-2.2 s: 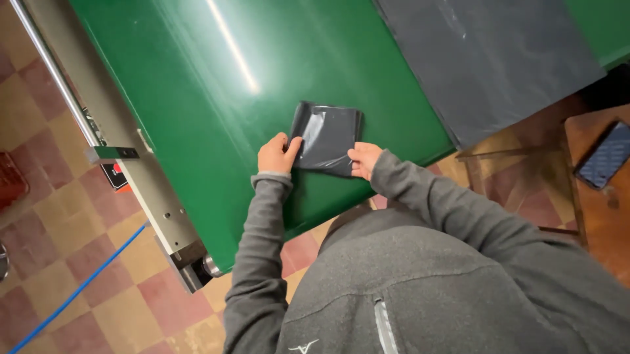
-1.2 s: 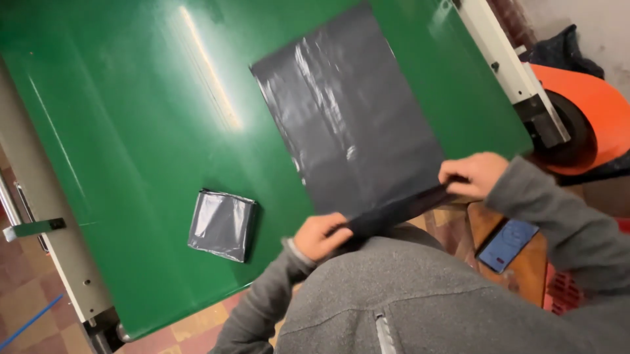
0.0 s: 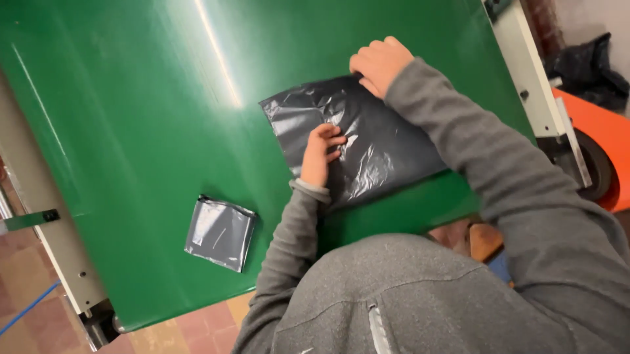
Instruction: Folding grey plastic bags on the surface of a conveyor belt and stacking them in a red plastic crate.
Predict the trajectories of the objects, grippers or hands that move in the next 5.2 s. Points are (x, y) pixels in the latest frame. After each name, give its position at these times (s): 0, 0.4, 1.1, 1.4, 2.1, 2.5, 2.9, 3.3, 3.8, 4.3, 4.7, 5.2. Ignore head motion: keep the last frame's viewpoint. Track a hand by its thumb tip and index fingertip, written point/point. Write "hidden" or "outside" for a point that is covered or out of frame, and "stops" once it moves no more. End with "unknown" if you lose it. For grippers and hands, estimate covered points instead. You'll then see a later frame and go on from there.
grey plastic bag: (359, 143) (359, 161) (374, 177) (400, 162) (396, 191) (259, 193) (255, 204) (289, 255) outside outside hidden hidden
left hand: (319, 135)/(330, 128) (262, 172)/(296, 154) (358, 246)/(355, 241) (354, 144)/(363, 169) (323, 253)/(316, 243) (210, 219)/(197, 216) (215, 213)/(204, 202) (289, 288)/(296, 279) (429, 304)/(438, 297) (357, 255)/(354, 238) (369, 301)/(367, 286) (254, 317)/(239, 305)
right hand: (362, 82)/(357, 73) (406, 181)/(401, 179) (372, 232)/(359, 218) (418, 200)/(413, 204) (389, 212)/(396, 187) (255, 223)/(256, 199) (240, 232)/(248, 204) (309, 281)/(308, 262) outside outside outside (261, 313)/(246, 302)

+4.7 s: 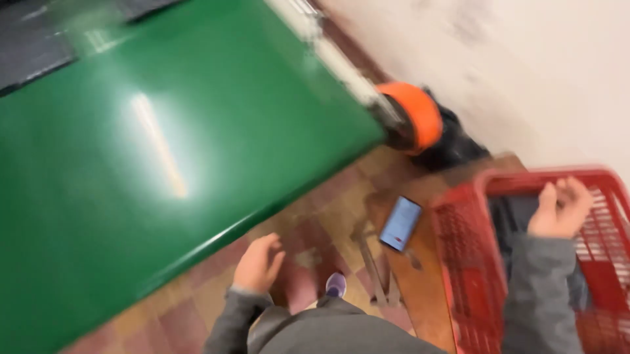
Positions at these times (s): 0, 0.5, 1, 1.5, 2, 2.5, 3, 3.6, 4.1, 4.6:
grey plastic bag: (30, 44) (30, 44) (42, 239) (44, 236) (97, 202) (76, 198) (62, 233) (73, 240) (144, 219) (128, 222)
grey plastic bag: (148, 7) (148, 7) (148, 7) (148, 7) (148, 7) (148, 7) (148, 7) (148, 7) (148, 7) (244, 123)
left hand: (281, 255)/(275, 236) (170, 313)/(151, 296) (94, 338)/(73, 321) (4, 297)/(4, 294) (33, 199)/(30, 202) (76, 190)/(76, 189) (3, 249)/(53, 230) (97, 300)/(94, 297) (118, 225)/(110, 232) (240, 242)/(240, 211)
right hand: (546, 192)/(565, 183) (176, 297)/(156, 270) (169, 283)/(149, 276) (141, 222)/(137, 217) (104, 146)/(100, 138) (104, 154)/(97, 143) (119, 228)/(107, 224) (108, 283)/(85, 275) (179, 231)/(177, 229) (290, 213)/(274, 176)

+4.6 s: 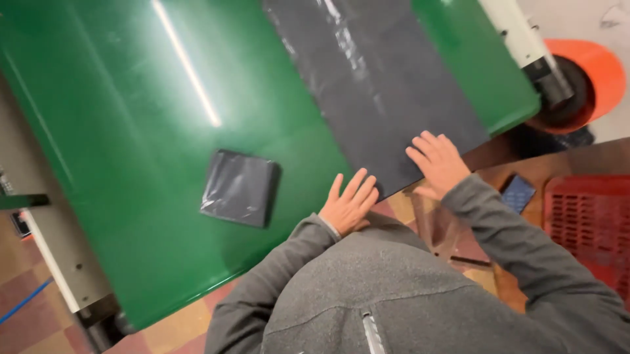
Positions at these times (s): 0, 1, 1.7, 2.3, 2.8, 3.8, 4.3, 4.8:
grey plastic bag: (379, 84) (353, 98) (348, 92) (361, 119) (369, 116) (433, 110) (264, 164) (270, 169)
left hand: (364, 222)/(369, 192) (279, 53)/(271, 55) (342, 85)/(333, 79) (305, 127)/(292, 118) (343, 163)/(342, 161) (407, 104)/(393, 102) (211, 181)/(202, 181) (232, 173)/(207, 162)
right hand: (415, 194)/(406, 152) (365, 15)/(364, 5) (362, 27)/(356, 8) (420, 117)/(411, 107) (383, 159)/(372, 139) (437, 132)/(439, 121) (274, 202)/(277, 168) (271, 202)/(277, 181)

